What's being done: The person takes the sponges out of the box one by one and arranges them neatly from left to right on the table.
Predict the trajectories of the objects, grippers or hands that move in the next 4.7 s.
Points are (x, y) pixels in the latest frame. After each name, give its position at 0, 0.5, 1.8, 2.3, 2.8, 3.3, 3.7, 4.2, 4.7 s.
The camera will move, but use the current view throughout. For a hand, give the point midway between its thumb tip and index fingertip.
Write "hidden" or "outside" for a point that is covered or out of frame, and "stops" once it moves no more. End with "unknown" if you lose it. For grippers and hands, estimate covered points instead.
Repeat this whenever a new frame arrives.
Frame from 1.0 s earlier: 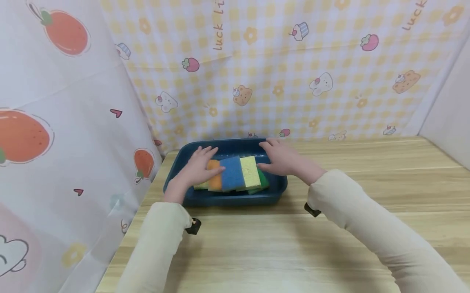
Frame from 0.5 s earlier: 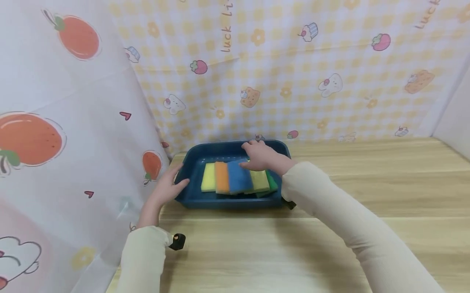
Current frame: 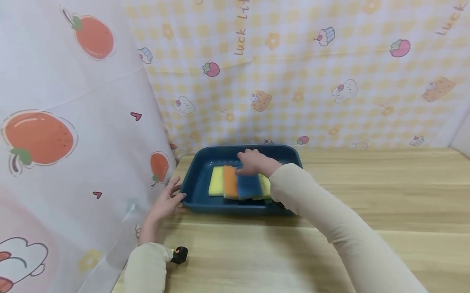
blue sponge: (249, 182) (249, 182) (249, 182) (247, 201) (244, 233) (231, 254) (230, 259) stops
right hand: (234, 165) (234, 172) (235, 175) (230, 190) (227, 215) (219, 239) (217, 243) (217, 243) (226, 235)

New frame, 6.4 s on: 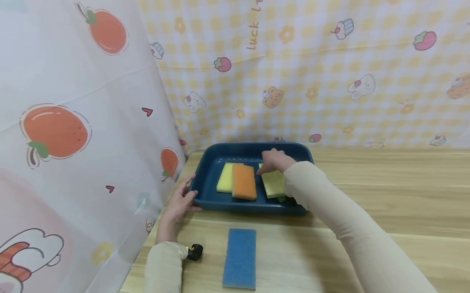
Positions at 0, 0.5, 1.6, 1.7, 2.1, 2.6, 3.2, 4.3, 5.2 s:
pale yellow textured sponge: (274, 181) (274, 181) (273, 175) (273, 174) (276, 177) (281, 204) (285, 243) (278, 262) (278, 260)
right hand: (258, 165) (260, 171) (260, 167) (260, 166) (262, 167) (266, 187) (266, 222) (262, 242) (262, 233)

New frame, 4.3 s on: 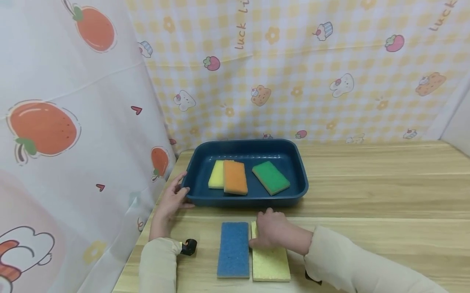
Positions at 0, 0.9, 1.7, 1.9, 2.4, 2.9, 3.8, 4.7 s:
orange sponge: (235, 177) (235, 177) (235, 177) (235, 177) (235, 178) (235, 178) (244, 164) (297, 216)
right hand: (254, 233) (254, 224) (228, 164) (228, 164) (224, 168) (225, 172) (231, 149) (282, 198)

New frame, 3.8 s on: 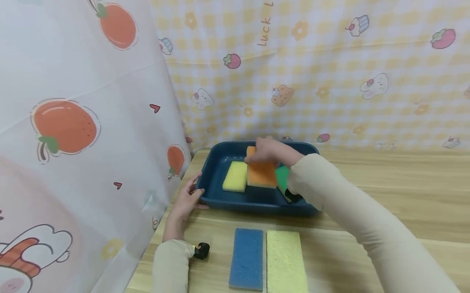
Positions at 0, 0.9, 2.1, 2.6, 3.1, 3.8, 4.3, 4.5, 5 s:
orange sponge: (261, 168) (318, 229) (327, 265) stops
right hand: (249, 152) (303, 209) (307, 244) (310, 239) (307, 195) (273, 155) (271, 163) (271, 165) (272, 172)

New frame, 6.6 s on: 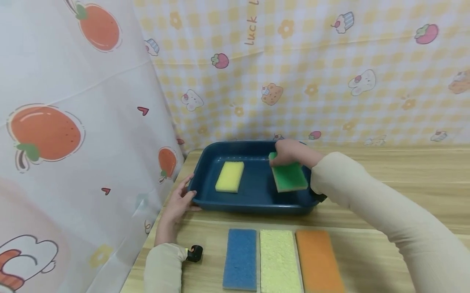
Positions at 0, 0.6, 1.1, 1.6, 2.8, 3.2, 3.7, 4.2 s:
green sponge: (288, 173) (323, 199) (365, 244) (371, 260) (373, 269) (359, 259) stops
right hand: (273, 161) (301, 181) (333, 221) (339, 232) (337, 239) (338, 228) (319, 207) (275, 174)

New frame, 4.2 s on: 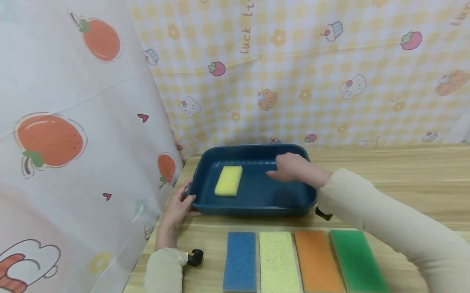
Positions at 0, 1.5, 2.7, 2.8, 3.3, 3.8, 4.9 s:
smooth yellow sponge: (228, 181) (228, 184) (241, 180) (243, 179) (258, 176) (290, 187) (396, 254)
right hand: (273, 177) (219, 174) (229, 169) (232, 168) (243, 165) (273, 173) (370, 232)

